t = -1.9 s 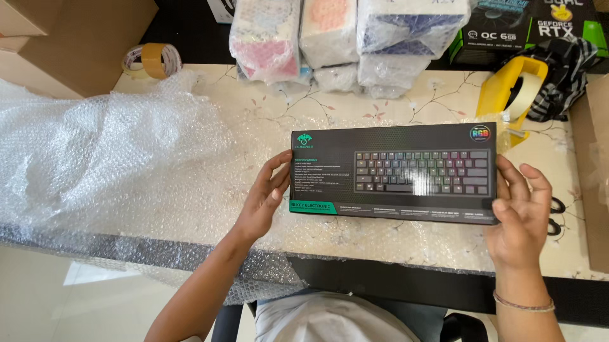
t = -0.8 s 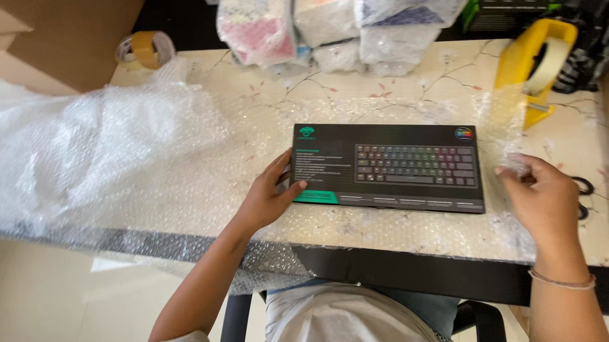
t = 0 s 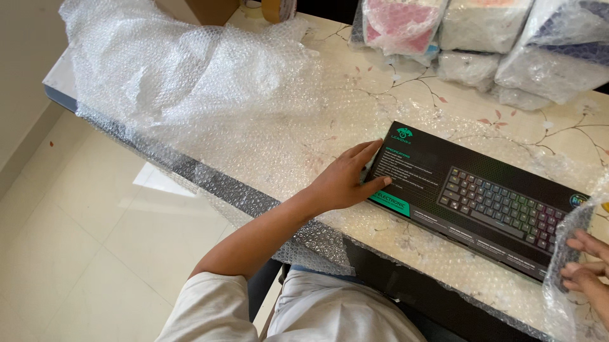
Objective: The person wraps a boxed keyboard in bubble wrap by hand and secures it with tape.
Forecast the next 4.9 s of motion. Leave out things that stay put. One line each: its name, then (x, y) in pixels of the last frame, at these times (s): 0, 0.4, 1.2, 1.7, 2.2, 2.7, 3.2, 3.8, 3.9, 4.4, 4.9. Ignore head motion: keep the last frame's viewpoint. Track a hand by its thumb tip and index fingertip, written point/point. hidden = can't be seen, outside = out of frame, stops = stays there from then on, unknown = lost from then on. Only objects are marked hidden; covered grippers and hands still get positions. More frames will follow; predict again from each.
black and green keyboard box: (473, 199) (473, 200) (459, 195) (464, 192) (467, 194) (460, 191) (472, 195) stops
cut sheet of bubble wrap: (442, 249) (442, 248) (460, 253) (454, 253) (458, 254) (452, 250) (467, 258) (465, 262) (467, 262) (466, 261) (463, 258)
left hand: (388, 180)/(382, 138) (385, 176)/(385, 140) (558, 227)/(584, 209) (583, 205)/(581, 192) (578, 181)/(598, 166) (564, 234)/(591, 213) (578, 283)/(596, 211) (563, 287)/(593, 204) stops
right hand: (574, 266)/(578, 230) (562, 242)/(581, 224) (554, 251)/(570, 235) (529, 287)/(554, 274) (547, 292)/(547, 282) (526, 291)/(540, 274) outside outside outside outside outside

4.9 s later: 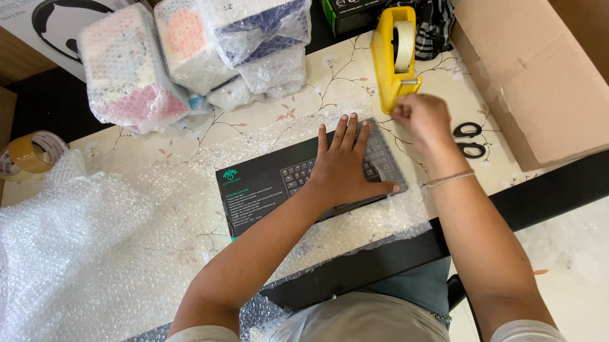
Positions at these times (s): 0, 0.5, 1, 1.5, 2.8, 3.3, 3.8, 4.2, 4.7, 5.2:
black and green keyboard box: (307, 179) (308, 178) (309, 181) (309, 184) (343, 155) (333, 145) (289, 195) (294, 212) (313, 176) (318, 193)
cut sheet of bubble wrap: (325, 236) (327, 234) (330, 235) (330, 236) (405, 189) (353, 200) (297, 212) (299, 223) (320, 186) (318, 207)
strip of clear tape: (393, 111) (373, 148) (364, 156) (363, 148) hidden hidden hidden hidden hidden hidden
left hand: (398, 189)/(368, 123) (397, 190)/(365, 123) (400, 190)/(361, 123) (400, 192)/(359, 122) (304, 203)/(272, 163) (316, 212)/(297, 161) (237, 210)/(239, 196) (190, 226)/(213, 233) (207, 235)/(186, 208) (235, 251)/(255, 245)
right hand: (402, 93)/(402, 101) (378, 147)/(374, 146) (367, 157)/(365, 152) (361, 149)/(368, 137) (443, 97)/(429, 87) unknown

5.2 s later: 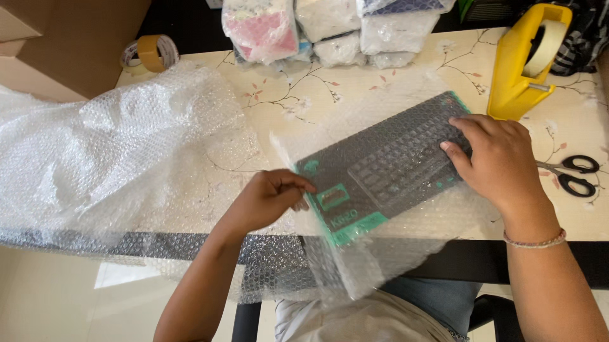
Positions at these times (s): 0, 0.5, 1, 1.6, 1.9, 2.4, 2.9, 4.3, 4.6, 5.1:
black and green keyboard box: (390, 167) (405, 171) (417, 151) stops
cut sheet of bubble wrap: (385, 181) (408, 180) (422, 155) (421, 149) (421, 150) (420, 149) (420, 148) (423, 154) stops
left hand: (296, 190)/(314, 193) (376, 248)/(363, 248) (387, 224)/(381, 226) (372, 220)/(369, 223) (375, 214)/(371, 214) (383, 223)/(396, 227) (383, 236)/(398, 224) (397, 231)/(400, 226) stops
right hand: (445, 143)/(453, 121) (423, 134)/(418, 112) (425, 242)/(436, 241) (421, 230)/(428, 234) (426, 231)/(438, 234) (422, 228)/(445, 232) (423, 226)/(447, 227) (542, 74)/(548, 85) (543, 73)/(540, 77) (547, 90)/(539, 93)

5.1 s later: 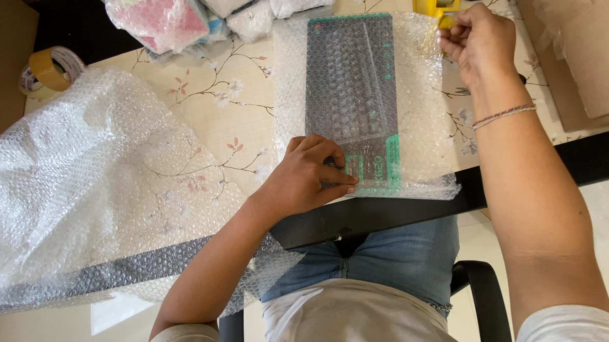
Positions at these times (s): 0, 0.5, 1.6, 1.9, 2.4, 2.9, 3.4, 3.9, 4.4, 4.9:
black and green keyboard box: (351, 103) (350, 103) (350, 101) (351, 100) (351, 101) (351, 102) (350, 110) (380, 114) (350, 83) (334, 111)
cut sheet of bubble wrap: (360, 105) (358, 105) (357, 104) (359, 102) (359, 103) (363, 106) (365, 111) (401, 113) (348, 72) (342, 97)
strip of clear tape: (447, 15) (440, 43) (357, 165) (354, 164) (354, 164) hidden hidden hidden hidden hidden
left hand: (353, 190)/(355, 184) (353, 190)/(355, 185) (352, 190)/(350, 184) (351, 190)/(349, 182) (350, 190)/(349, 182) (326, 145)/(315, 112) (324, 123)/(307, 93) (352, 167)/(335, 148) (374, 180)/(367, 130) (277, 126)/(218, 65)
right hand: (462, 16)/(457, 21) (441, 44)/(455, 52) (360, 174)/(360, 156) (358, 176)/(364, 161) (354, 169)/(366, 156) (423, 68)/(448, 46) (402, 96)/(407, 83) (403, 39)/(425, 60) (348, 41)/(323, 36) (344, 92)/(322, 67)

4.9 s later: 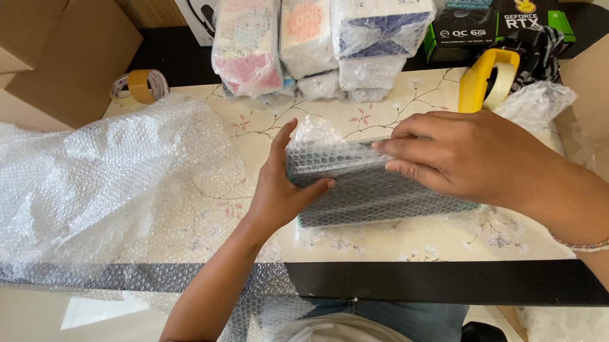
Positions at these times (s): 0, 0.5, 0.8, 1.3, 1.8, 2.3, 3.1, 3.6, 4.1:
black and green keyboard box: (385, 182) (394, 168) (392, 167) (406, 169) (403, 168) (404, 169) (403, 170) (411, 172) (413, 174)
cut sheet of bubble wrap: (395, 173) (419, 145) (419, 144) (421, 147) (416, 149) (410, 149) (409, 149) (414, 151) (416, 154)
left hand: (329, 181)/(294, 121) (327, 180)/(280, 131) (320, 187)/(309, 152) (307, 152)/(301, 162) (311, 149)/(300, 143) (319, 160)/(319, 160) (320, 149)/(306, 120) (330, 168)/(334, 166) (325, 173)/(327, 170)
right hand: (399, 170)/(384, 145) (445, 210)/(439, 143) (449, 186)/(440, 141) (542, 176)/(599, 135) (521, 172)/(538, 141) (512, 169)/(503, 154) (507, 161)/(518, 141) (491, 183)/(492, 149) (489, 186)/(488, 155)

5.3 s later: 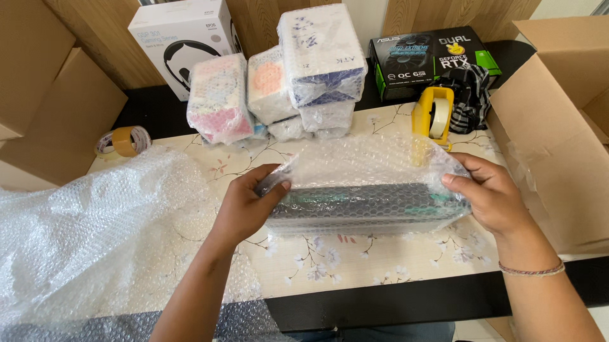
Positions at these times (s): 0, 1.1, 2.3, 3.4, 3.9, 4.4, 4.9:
black and green keyboard box: (364, 205) (362, 199) (360, 196) (351, 221) stops
cut sheet of bubble wrap: (366, 186) (362, 195) (360, 192) (354, 231) stops
left hand: (288, 184)/(289, 177) (285, 179)/(298, 181) (334, 187)/(337, 188) (329, 184)/(331, 187) (332, 195)/(339, 188) stops
right hand: (445, 178)/(435, 160) (418, 186)/(414, 181) (386, 190)/(385, 194) (368, 177)/(366, 178) (363, 183)/(365, 182) (349, 183)/(349, 182) (369, 158)/(375, 160)

